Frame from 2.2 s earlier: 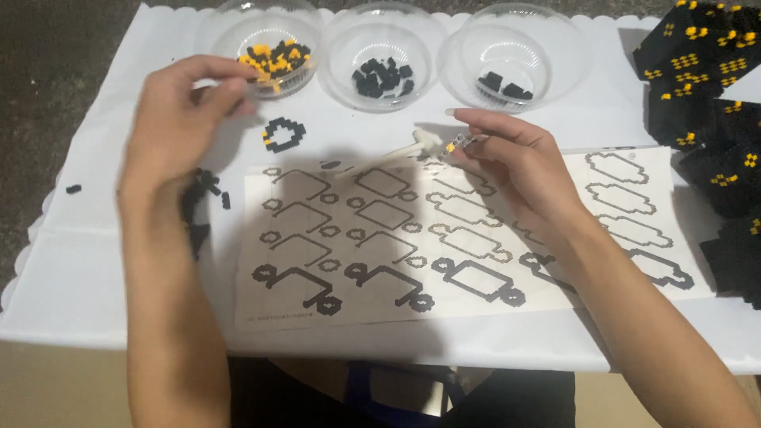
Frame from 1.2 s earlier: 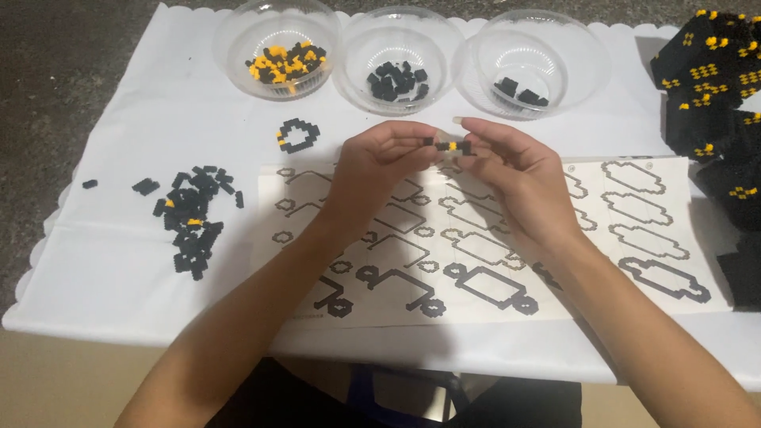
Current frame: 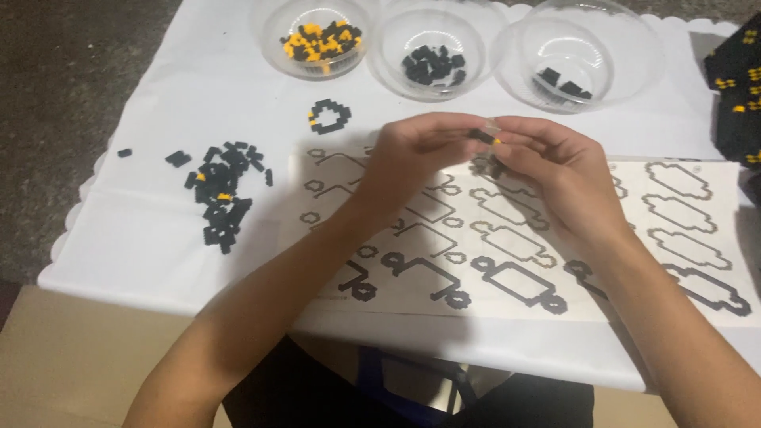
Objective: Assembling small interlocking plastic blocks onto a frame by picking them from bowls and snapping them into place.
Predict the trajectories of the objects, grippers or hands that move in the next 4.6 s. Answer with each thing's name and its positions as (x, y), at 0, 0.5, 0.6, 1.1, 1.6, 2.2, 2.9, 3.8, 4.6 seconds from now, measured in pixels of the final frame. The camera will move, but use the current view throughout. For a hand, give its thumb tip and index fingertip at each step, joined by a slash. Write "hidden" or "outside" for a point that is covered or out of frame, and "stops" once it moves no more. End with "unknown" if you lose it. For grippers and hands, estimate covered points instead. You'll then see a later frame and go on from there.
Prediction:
black and yellow block assembly: (489, 145) (488, 153) (488, 153) (488, 154) (486, 153) (483, 150) (485, 151) (486, 153) (480, 165)
left hand: (478, 148)/(482, 122) (475, 152)/(485, 138) (475, 154)/(485, 139) (479, 158)/(484, 143) (477, 151)/(485, 137) (471, 152)/(481, 133) (474, 152)/(482, 134) (479, 154)/(485, 138) (440, 124)/(441, 116)
right hand: (495, 154)/(492, 126) (492, 160)/(487, 137) (490, 163)/(486, 139) (487, 163)/(488, 139) (492, 160)/(491, 135) (490, 160)/(493, 129) (492, 159)/(493, 132) (493, 162)/(488, 131) (481, 185)/(473, 151)

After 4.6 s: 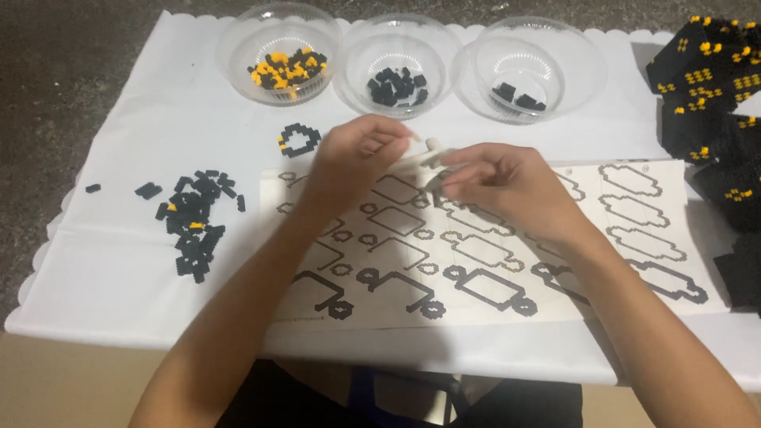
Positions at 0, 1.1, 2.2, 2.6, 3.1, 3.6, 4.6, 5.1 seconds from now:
black and yellow block assembly: (444, 182) (428, 218) (437, 211) (432, 210) (431, 202) (438, 168) (437, 153) (437, 152)
small white plastic hammer: (416, 159) (423, 145) (402, 152) (395, 150) hidden hidden hidden hidden
left hand: (405, 145)/(405, 137) (394, 156)/(416, 140) (398, 148)/(400, 151) (385, 147)/(393, 140) (414, 163)/(423, 162) (435, 173)/(435, 176) (432, 175)/(433, 139) (434, 174)/(432, 142)
right hand: (445, 201)/(437, 169) (427, 246)/(409, 208) (440, 230)/(429, 185) (427, 239)/(419, 182) (433, 230)/(425, 172) (433, 205)/(445, 132) (444, 186)/(449, 145) (442, 189)/(447, 146)

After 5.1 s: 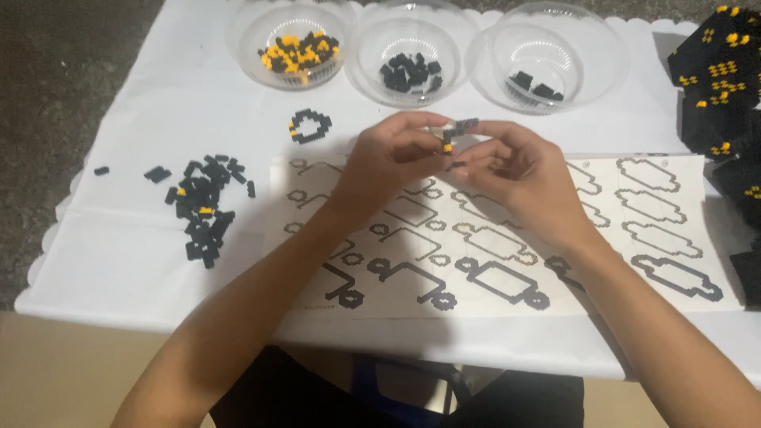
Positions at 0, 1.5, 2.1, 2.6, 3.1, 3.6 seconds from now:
black and yellow block assembly: (453, 139) (440, 210) (460, 189) (450, 202) (455, 194) (449, 201)
small white plastic hammer: hidden (479, 179) (471, 258) (429, 169) (439, 198) (410, 140)
left hand: (450, 162)/(448, 129) (457, 178)/(467, 178) (473, 263)/(469, 263) (427, 172)/(425, 171) (428, 192)/(425, 189) (400, 137)/(408, 133)
right hand: (457, 178)/(464, 134) (447, 218)/(453, 201) (460, 219)/(444, 175) (455, 227)/(442, 176) (452, 221)/(444, 168) (450, 228)/(442, 165)

